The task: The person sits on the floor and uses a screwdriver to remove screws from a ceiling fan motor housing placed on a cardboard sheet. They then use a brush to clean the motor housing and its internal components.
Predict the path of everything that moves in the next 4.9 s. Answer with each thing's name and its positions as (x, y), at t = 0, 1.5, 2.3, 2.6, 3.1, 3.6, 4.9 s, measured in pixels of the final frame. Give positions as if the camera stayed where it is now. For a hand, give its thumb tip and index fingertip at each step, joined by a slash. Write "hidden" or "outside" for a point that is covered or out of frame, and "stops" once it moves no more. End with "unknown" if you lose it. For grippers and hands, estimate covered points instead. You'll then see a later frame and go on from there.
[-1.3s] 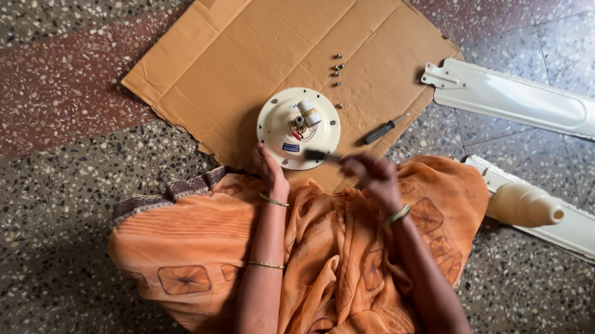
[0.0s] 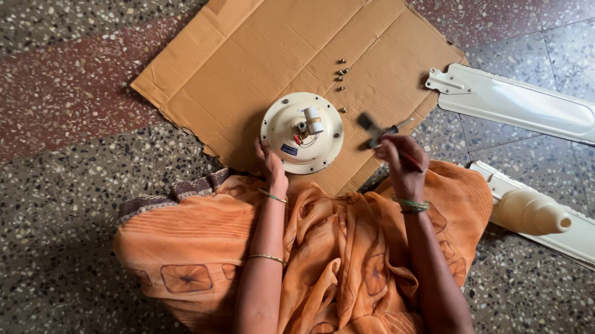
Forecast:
small paintbrush with red handle: (384, 137) (354, 118) (315, 96) (300, 89) (276, 150) (335, 103) (317, 173)
left hand: (263, 141)/(262, 134) (264, 141)/(261, 134) (261, 137)/(265, 132) (251, 141)/(267, 131) stops
right hand: (386, 142)/(384, 138) (355, 125)/(352, 120) (269, 127)/(266, 126) (295, 84)/(297, 89) (276, 152)/(279, 147) (339, 98)/(345, 99) (320, 178)/(313, 172)

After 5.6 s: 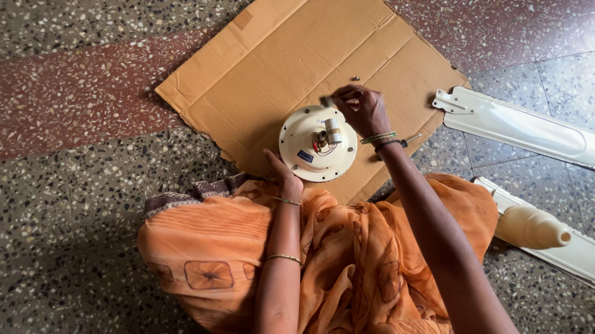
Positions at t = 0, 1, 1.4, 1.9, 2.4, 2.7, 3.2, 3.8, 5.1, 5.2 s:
small paintbrush with red handle: (342, 100) (341, 183) (360, 168) (390, 163) (337, 177) (367, 160) (380, 155) (354, 162) (276, 173) (280, 150)
left hand: (265, 150)/(283, 141) (267, 149)/(272, 149) (265, 148)/(273, 147) (269, 147)/(278, 143) (267, 149)/(279, 144) (269, 148)/(280, 145) (269, 148)/(281, 145) (269, 149)/(280, 146) (257, 150)/(281, 136) (258, 151)/(282, 137)
right hand: (337, 99)/(336, 95) (348, 189)/(343, 183) (367, 180)/(360, 170) (386, 164)/(384, 158) (344, 183)/(338, 175) (366, 168)/(366, 162) (376, 166)/(373, 155) (361, 176)/(358, 165) (285, 178)/(282, 172) (286, 158)/(282, 152)

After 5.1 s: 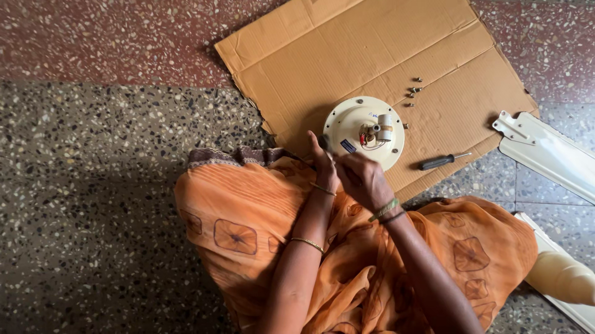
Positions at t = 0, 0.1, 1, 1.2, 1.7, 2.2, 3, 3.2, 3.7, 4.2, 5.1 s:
small paintbrush with red handle: (333, 160) (342, 138) (341, 141) (341, 135) (338, 141) (345, 140) (377, 194) (380, 193) (371, 195) (354, 197) (423, 181)
left hand: (308, 134)/(333, 126) (309, 135)/(334, 127) (336, 145)/(334, 140) (340, 149)/(337, 145) (341, 154)/(337, 146) (335, 154)/(332, 145) (314, 137)/(330, 135) (314, 138)/(329, 136) (313, 139)/(328, 135) (312, 137)/(326, 135) (316, 138)/(311, 135)
right hand: (340, 166)/(338, 160) (346, 147)/(344, 140) (323, 150)/(333, 136) (320, 149)/(326, 139) (318, 151)/(327, 143) (323, 147)/(333, 144) (373, 209)/(375, 201) (377, 209)/(379, 199) (371, 215)/(372, 207) (354, 222)/(355, 206) (425, 200)/(424, 190)

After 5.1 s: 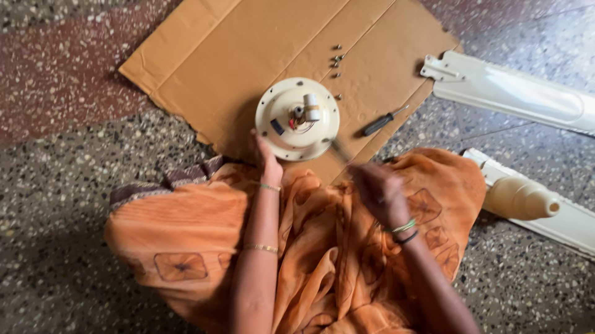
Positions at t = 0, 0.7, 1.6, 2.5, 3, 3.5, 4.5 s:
small paintbrush with red handle: (347, 160) (386, 135) (346, 151) (367, 131) (366, 119) (369, 118) (358, 129)
left hand: (254, 137)/(252, 133) (280, 156)/(268, 155) (259, 137)/(263, 137) (260, 142)/(263, 140) (261, 142)/(260, 141) (261, 142)/(260, 140) (261, 141)/(263, 138)
right hand: (354, 178)/(350, 168) (383, 145)/(380, 139) (366, 158)/(360, 154) (375, 135)/(371, 130) (367, 131)/(367, 125) (363, 128)/(362, 124) (360, 150)/(357, 148)

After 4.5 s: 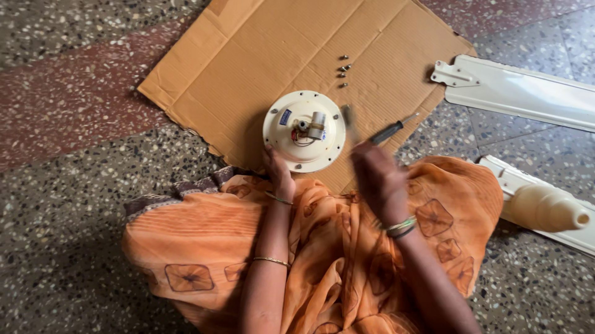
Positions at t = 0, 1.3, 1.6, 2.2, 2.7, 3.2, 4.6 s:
small paintbrush with red handle: (353, 135) (330, 149) (327, 153) (300, 171) (274, 187) (328, 150) (306, 149)
right hand: (355, 156)/(353, 154) (331, 164)/(331, 167) (334, 167)/(330, 158) (307, 188)/(303, 180) (284, 215)/(280, 206) (332, 169)/(331, 167) (305, 165)/(303, 159)

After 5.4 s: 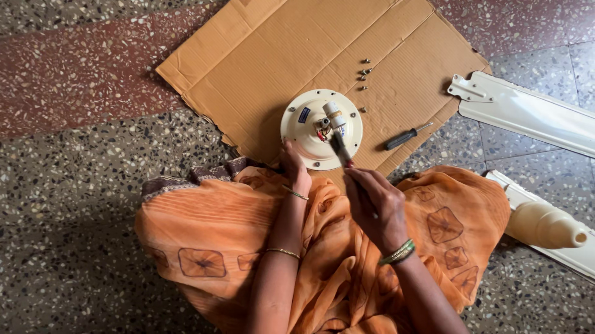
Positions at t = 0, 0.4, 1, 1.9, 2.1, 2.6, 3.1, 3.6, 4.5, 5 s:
small paintbrush with red handle: (348, 161) (359, 166) (357, 164) (352, 158) (361, 157) (364, 159) (357, 164) (358, 159) (343, 171) (355, 157)
left hand: (287, 142)/(294, 141) (286, 143)/(289, 138) (285, 142)/(294, 140) (283, 141)/(286, 138) (284, 142)/(286, 139) (284, 143)/(286, 139) (286, 144)/(288, 138) (302, 134)/(275, 138) (301, 132)/(278, 133) (301, 132)/(278, 133)
right hand: (348, 180)/(349, 170) (355, 173)/(354, 164) (358, 177)/(358, 169) (359, 170)/(360, 160) (363, 170)/(365, 161) (366, 171)/(366, 161) (363, 180)/(362, 170) (362, 177)/(360, 169) (354, 172)/(345, 169) (371, 157)/(363, 154)

